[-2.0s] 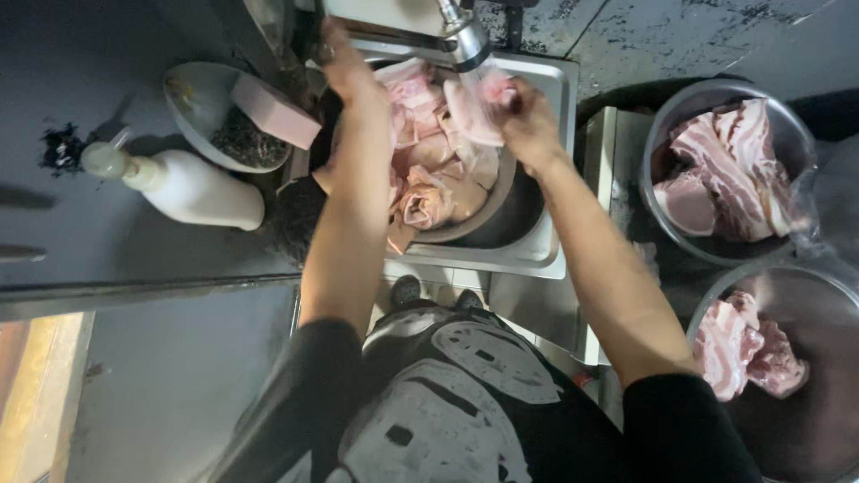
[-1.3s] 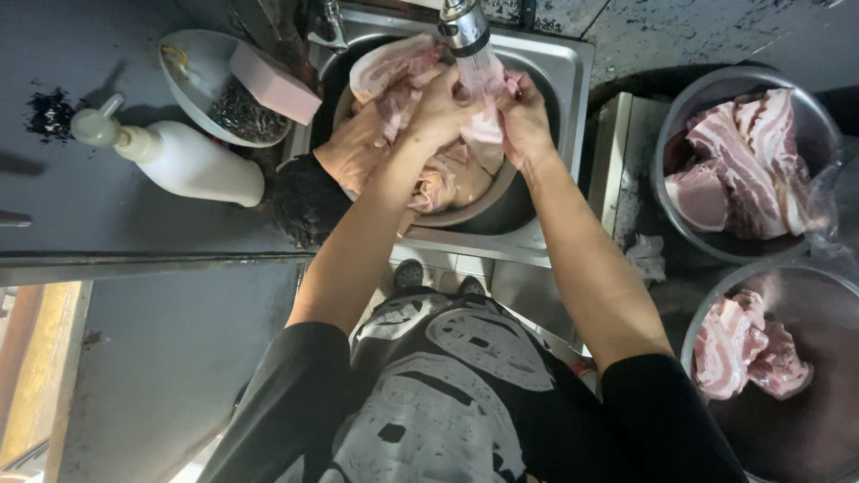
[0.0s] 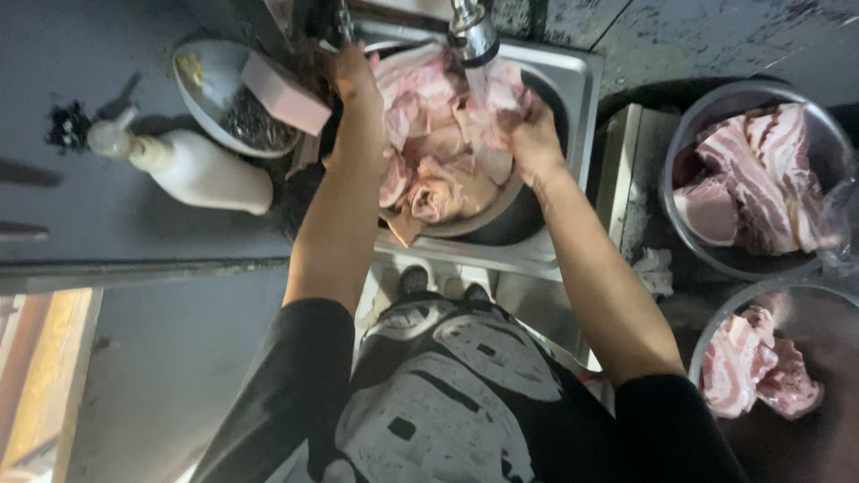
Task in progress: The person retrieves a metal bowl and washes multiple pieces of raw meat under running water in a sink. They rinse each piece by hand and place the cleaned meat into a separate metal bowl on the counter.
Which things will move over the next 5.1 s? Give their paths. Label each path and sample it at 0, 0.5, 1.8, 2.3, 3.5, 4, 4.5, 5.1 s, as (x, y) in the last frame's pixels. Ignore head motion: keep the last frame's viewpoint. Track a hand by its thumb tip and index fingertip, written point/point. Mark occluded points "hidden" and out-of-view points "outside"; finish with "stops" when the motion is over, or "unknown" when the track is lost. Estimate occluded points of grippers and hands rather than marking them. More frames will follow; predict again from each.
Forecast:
small pink pork piece: (494, 110) (541, 119) (754, 367) stops
folded pork piece with skin: hidden hidden (472, 140) (492, 143) (506, 145) (523, 123) (452, 127) (473, 148)
left hand: (366, 23)/(347, 12) (470, 204)/(469, 176) (370, 25)/(337, 14) outside/(304, 7) (448, 133)/(445, 98) (530, 73)/(511, 56) (437, 87)/(445, 86) (395, 57)/(356, 32)
right hand: (495, 102)/(493, 79) (554, 128)/(562, 107) (431, 200)/(444, 147) (512, 98)/(486, 91) (493, 141)/(504, 121) (543, 111)/(518, 103) (470, 108)/(461, 103) (500, 134)/(481, 136)

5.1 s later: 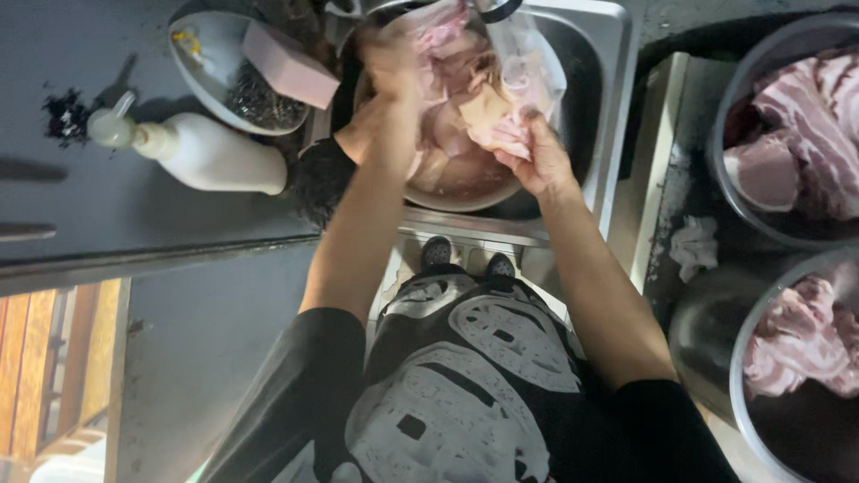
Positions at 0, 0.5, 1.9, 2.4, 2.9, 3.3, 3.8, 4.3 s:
large metal pot: (812, 369) (812, 369) (769, 351) (802, 369) (844, 365) stops
folded pork piece with skin: (499, 114) (502, 112) (715, 347) (792, 329) stops
long pork slice with fat rim: (432, 27) (432, 27) hidden hidden (429, 28) (474, 31) (566, 84) (533, 87)
left hand: (413, 17)/outside (480, 56)/outside (754, 346)/(766, 310) (799, 288)/(848, 268) (428, 53)/(404, 10) (469, 81)/(464, 27) outside (572, 81)/(563, 52)
right hand: (529, 97)/(508, 100) (513, 117)/(509, 106) (787, 467)/outside outside outside (519, 134)/(517, 128) (545, 95)/(546, 85) (498, 131)/(535, 82)

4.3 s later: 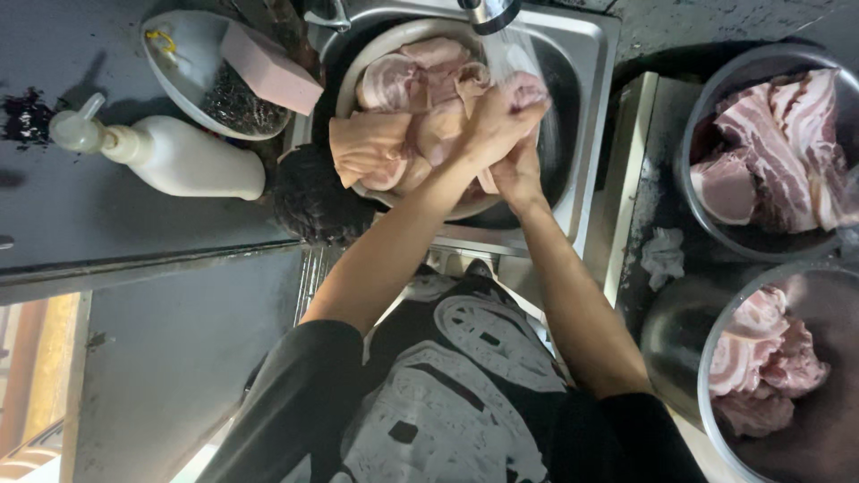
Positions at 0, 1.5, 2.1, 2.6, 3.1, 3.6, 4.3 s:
long pork slice with fat rim: (517, 107) outside (809, 362) stops
broad pale pork piece: hidden (491, 114) (489, 89) (468, 79) (500, 87) (502, 93) outside
left hand: (552, 101)/(544, 74) (490, 124)/(480, 54) (490, 72)/(479, 75) outside outside (457, 21)/outside (501, 145)/(505, 118)
right hand: (481, 146)/(517, 100) (784, 318)/(849, 314) (668, 244)/(676, 225) (479, 83)/(473, 89) (511, 100)/(505, 88) (520, 88)/(518, 88) (835, 287)/(854, 271)

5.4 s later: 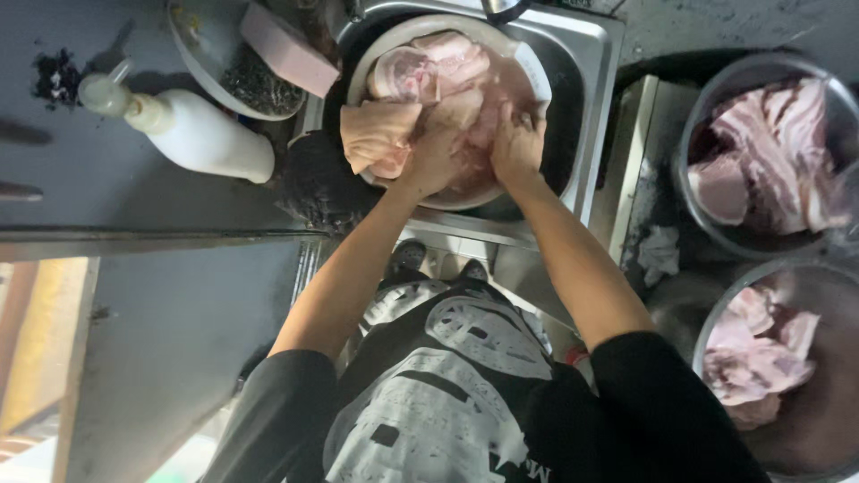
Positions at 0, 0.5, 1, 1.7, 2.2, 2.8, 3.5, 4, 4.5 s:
ragged pork piece with skin: (494, 121) (506, 55) (547, 71) (791, 337) (791, 326) stops
thick pink pork chunk: (456, 110) (456, 113) (477, 112) (466, 101) (482, 80) (528, 99) (535, 89) hidden hidden
marbled pork slice: hidden hidden hidden hidden hidden hidden hidden (437, 167) (537, 81)
left hand: (467, 150)/(462, 141) (482, 97)/(478, 83) (493, 81)/(481, 55) (474, 92)/(473, 62) (472, 34)/(484, 30) outside (493, 109)/(480, 86) (452, 183)/(456, 172) (541, 104)/(539, 40)
right hand: (491, 121)/(500, 77) (528, 19)/outside (587, 43)/(592, 26) (766, 351)/(796, 338) (494, 111)/(498, 93) (526, 99)/(535, 85) (526, 96)/(530, 77) (787, 313)/(826, 307) (830, 334)/(818, 334)

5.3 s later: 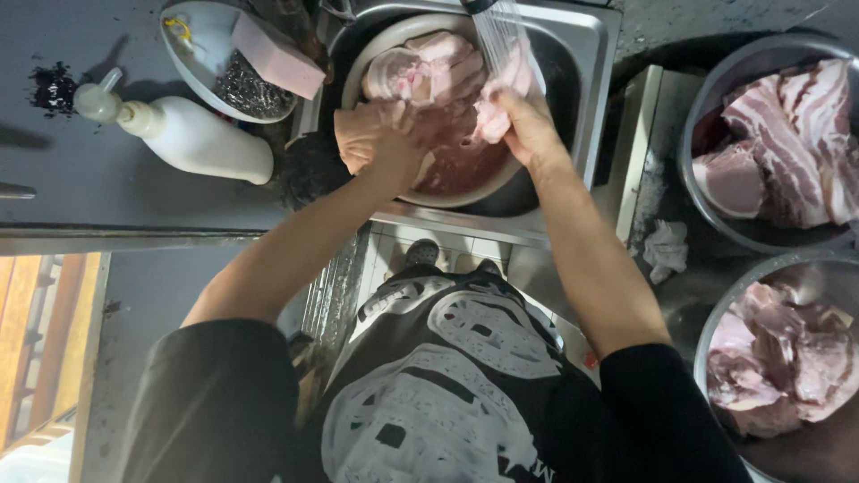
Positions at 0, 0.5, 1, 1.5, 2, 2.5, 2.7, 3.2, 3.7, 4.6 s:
marbled pork slice: (502, 97) (559, 97) (532, 110) (540, 113) (514, 113) (535, 76) (552, 76) (676, 216) (773, 325) (773, 325)
pork piece with tan skin: (362, 134) (411, 127) (509, 53) (503, 36) (525, 56) (579, 28) (598, 33) (713, 226) (809, 388) (809, 388)
small pork chop: hidden hidden hidden hidden hidden (428, 164) (428, 164) (428, 164) (447, 166) (520, 102)
left hand: (429, 152)/(436, 136) (452, 115)/(447, 113) (518, 42)/(515, 34) (500, 69)/(509, 42) (486, 75)/(501, 44) (371, 4)/outside (384, 23)/outside (405, 88)/(377, 51) (442, 186)/(444, 149) outside
right hand: (490, 91)/(491, 64) (555, 87)/(548, 71) (551, 69)/(522, 78) (555, 100)/(532, 81) (516, 106)/(509, 82) (554, 53)/(550, 31) (582, 64)/(584, 35) (837, 346)/(840, 338) (788, 391)/(810, 386) (511, 117)/(510, 99)

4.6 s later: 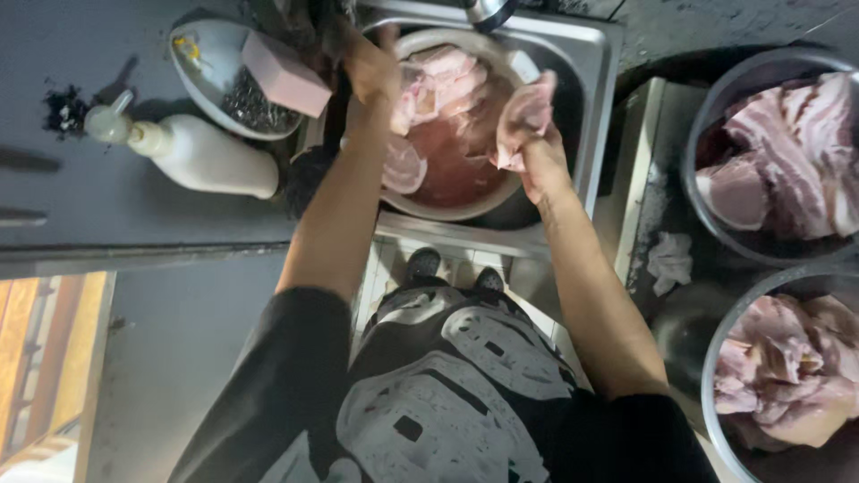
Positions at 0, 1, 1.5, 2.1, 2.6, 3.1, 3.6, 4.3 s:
small pork chop: (523, 121) (495, 133) (517, 141) (522, 112) (544, 84) (693, 219) outside outside
rounded pork chop with fat: (416, 97) (416, 97) (449, 92) (492, 102) (522, 78) (690, 233) (838, 370) (837, 396)
pale fatty pork slice: (451, 78) (451, 78) (451, 78) (451, 78) (462, 78) (504, 110) (533, 152) (537, 167)
left hand: (388, 6)/outside (449, 73)/(416, 26) (437, 88)/(439, 65) (492, 71)/(477, 49) (458, 104)/(444, 40) (475, 136)/(472, 95) (471, 117)/(476, 113) (471, 129)/(451, 106)
right hand: (514, 133)/(512, 115) (483, 122)/(487, 108) (516, 127)/(509, 113) (475, 129)/(509, 79) (506, 99)/(544, 65) (847, 326)/outside (780, 385)/outside (728, 387)/(796, 372)

